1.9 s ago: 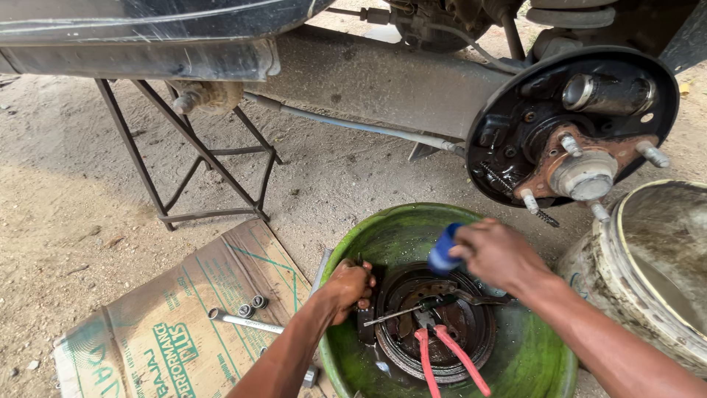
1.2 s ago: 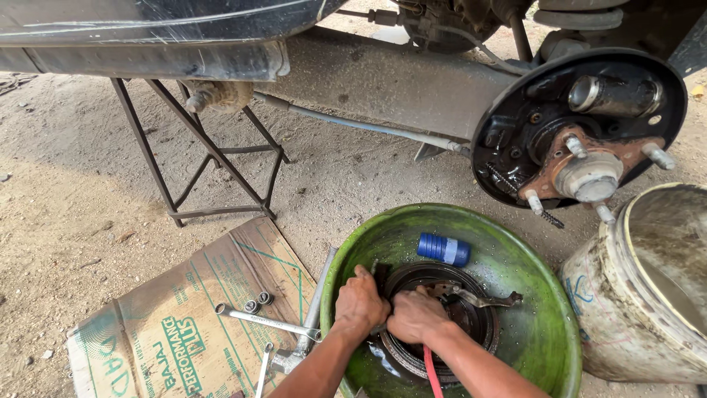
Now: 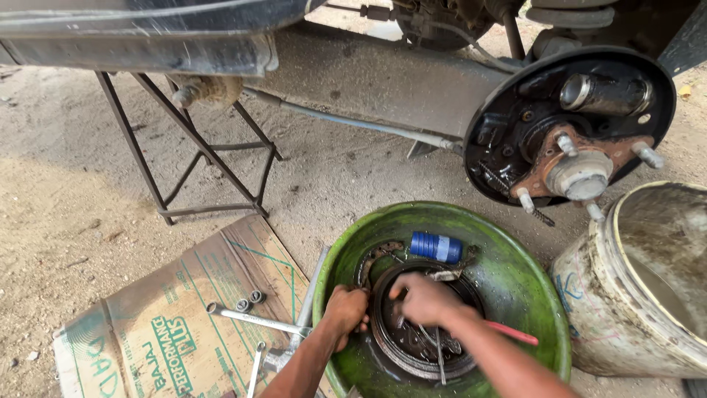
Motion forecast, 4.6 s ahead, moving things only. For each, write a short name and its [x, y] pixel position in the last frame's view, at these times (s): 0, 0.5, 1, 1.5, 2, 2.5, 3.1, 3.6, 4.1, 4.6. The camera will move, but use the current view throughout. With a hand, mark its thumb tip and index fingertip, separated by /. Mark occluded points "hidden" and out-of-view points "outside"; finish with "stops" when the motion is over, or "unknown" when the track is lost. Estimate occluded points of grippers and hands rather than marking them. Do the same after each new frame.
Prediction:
flat dark metal brake strut: [363, 321] [367, 303] [375, 304] [382, 289] [387, 291] [386, 293] [392, 292] [385, 291] [384, 295] [380, 286]
small piece of sandpaper: hidden hidden [383, 295] [391, 298] [399, 294] [401, 299] [405, 304] hidden hidden hidden
left hand: [365, 288]/[365, 299] [368, 287]/[386, 286] [372, 281]/[391, 277] [376, 280]/[397, 273] [378, 273]/[400, 277] [386, 285]/[387, 279] [383, 274]/[413, 281] [378, 279]/[388, 268] [374, 278]/[398, 271] [374, 275]/[390, 270]
right hand: [400, 309]/[398, 299] [401, 320]/[401, 314] [379, 288]/[381, 279] [387, 295]/[387, 289] [400, 288]/[400, 278] [407, 301]/[426, 305] [402, 297]/[403, 283] [409, 356]/[394, 289] [412, 343]/[393, 277] [408, 356]/[391, 284]

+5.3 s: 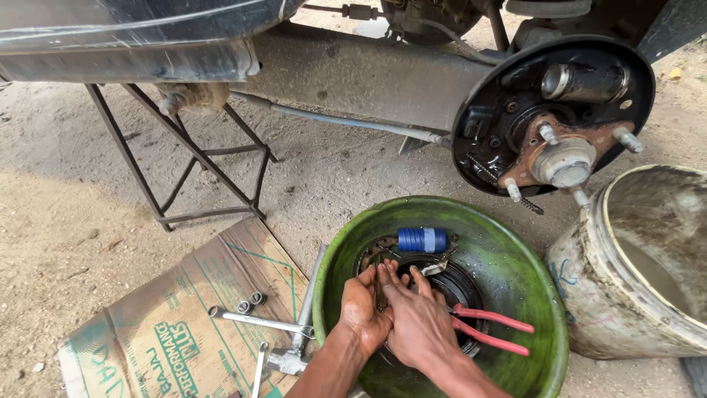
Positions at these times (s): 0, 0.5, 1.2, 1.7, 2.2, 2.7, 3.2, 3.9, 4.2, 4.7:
left hand: [370, 264]/[392, 260] [362, 265]/[380, 260] [370, 266]/[386, 260] [369, 263]/[391, 259] [375, 266]/[396, 265] [363, 258]/[389, 273] stops
right hand: [401, 323]/[387, 262] [405, 347]/[381, 279] [407, 332]/[384, 270] [410, 327]/[387, 273] [385, 301]/[385, 288] [389, 296]/[387, 293] [387, 296]/[382, 293] [385, 300]/[384, 292] [389, 289]/[387, 284] [390, 296]/[389, 296]

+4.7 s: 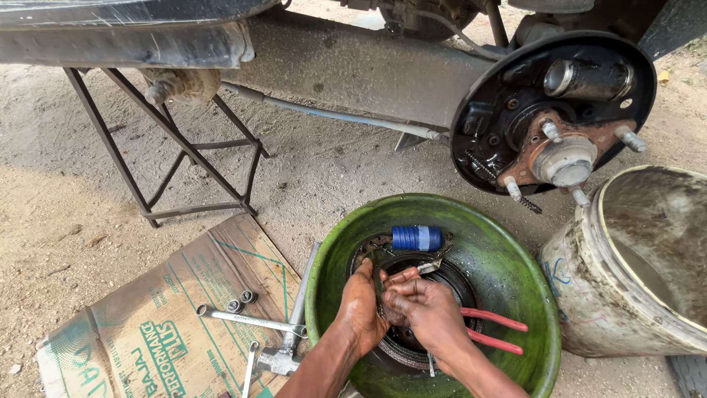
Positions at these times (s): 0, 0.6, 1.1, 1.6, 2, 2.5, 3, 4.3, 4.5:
flat dark metal brake strut: [378, 287] [368, 285] [379, 291] [380, 286] [384, 291] [382, 291] [384, 290] [382, 299] [390, 305]
small piece of sandpaper: [392, 311] [383, 318] [393, 304] [393, 309] [392, 303] [393, 311] [398, 322] [385, 294] [389, 279]
left hand: [362, 262]/[385, 275] [349, 262]/[378, 275] [364, 260]/[389, 277] [369, 270]/[392, 279] [379, 273]/[383, 264] [376, 265]/[396, 279] [377, 266]/[394, 281] [370, 270]/[398, 265] [381, 277]/[402, 268]
right hand: [389, 296]/[388, 296] [383, 309]/[380, 305] [394, 293]/[389, 292] [386, 302]/[385, 299] [391, 294]/[387, 291] [391, 304]/[387, 301] [390, 308]/[387, 305] [382, 291]/[389, 283] [388, 277]/[395, 270]

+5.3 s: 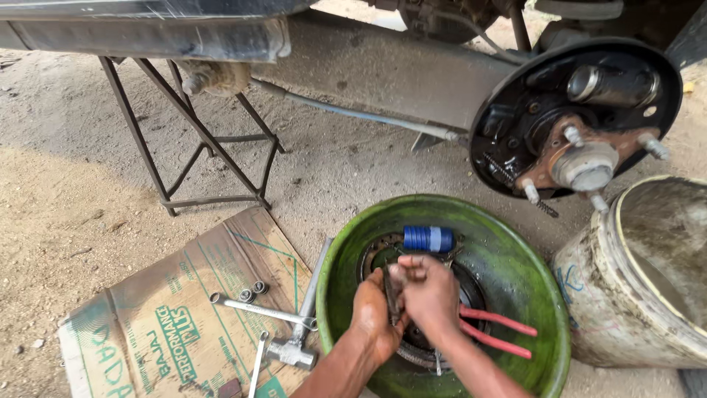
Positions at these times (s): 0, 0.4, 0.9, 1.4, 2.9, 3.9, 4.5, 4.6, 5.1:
small piece of sandpaper: [395, 276] [395, 290] [397, 283] [404, 279] [398, 280] hidden hidden hidden [415, 299]
left hand: [378, 272]/[403, 271] [373, 275]/[398, 273] [375, 274]/[392, 268] [381, 263]/[408, 280] [386, 270]/[398, 293] [383, 276]/[391, 305] [389, 276]/[395, 304] [383, 281]/[394, 307] [371, 326]/[371, 323]
right hand: [396, 272]/[400, 267] [391, 286]/[394, 279] [393, 277]/[395, 269] [400, 270]/[399, 266] [398, 258]/[387, 278] [393, 265]/[387, 291] [403, 259]/[396, 289] [399, 259]/[394, 290] [410, 285]/[412, 306]

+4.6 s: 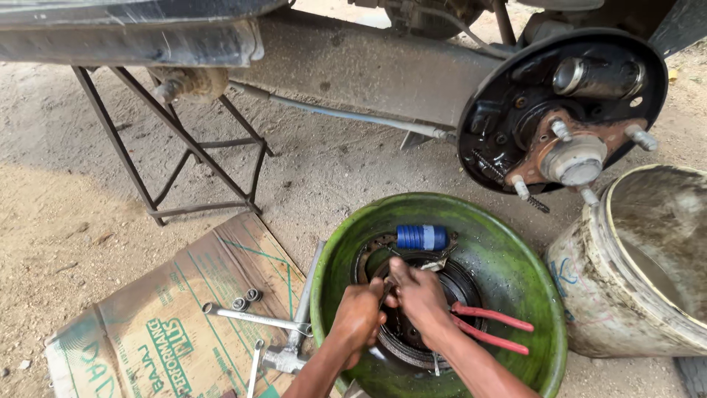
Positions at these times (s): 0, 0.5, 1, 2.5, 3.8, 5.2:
flat dark metal brake strut: [384, 292] hidden hidden [371, 299] [371, 305] [372, 299]
small piece of sandpaper: hidden [409, 298] [413, 292] [411, 306] [386, 277] [383, 289]
left hand: [376, 281]/[389, 307] [366, 326]/[366, 323] [364, 346]/[365, 335] [374, 273]/[370, 303] [367, 282]/[379, 288] [364, 285]/[384, 282]
right hand: [392, 258]/[388, 289] [404, 284]/[406, 304] [404, 294]/[412, 316] [413, 296]/[409, 285] [381, 276]/[380, 275] [376, 287]/[372, 287]

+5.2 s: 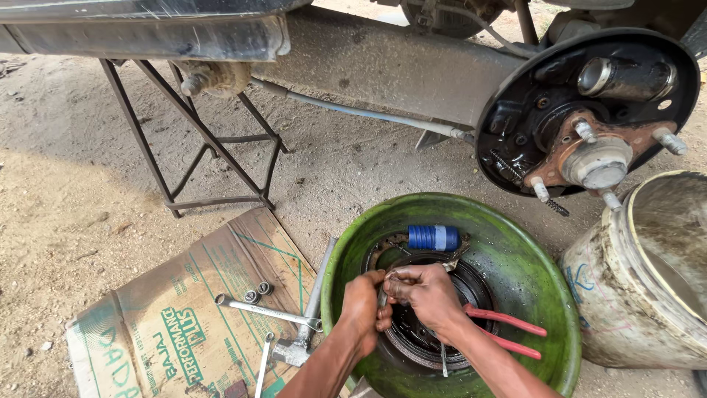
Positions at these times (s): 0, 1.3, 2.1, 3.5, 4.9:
flat dark metal brake strut: [382, 297] [393, 292] [391, 296] [394, 297] [397, 299]
small piece of sandpaper: [393, 287] [410, 277] [403, 282] [406, 281] [405, 293]
left hand: [375, 283]/[395, 281] [383, 273]/[398, 287] [382, 273]/[397, 287] [388, 274]/[400, 283] [395, 290]/[404, 301]
right hand: [386, 286]/[382, 285] [409, 278]/[404, 275] [403, 273]/[403, 273] [403, 269]/[405, 271] [398, 283]/[401, 284]

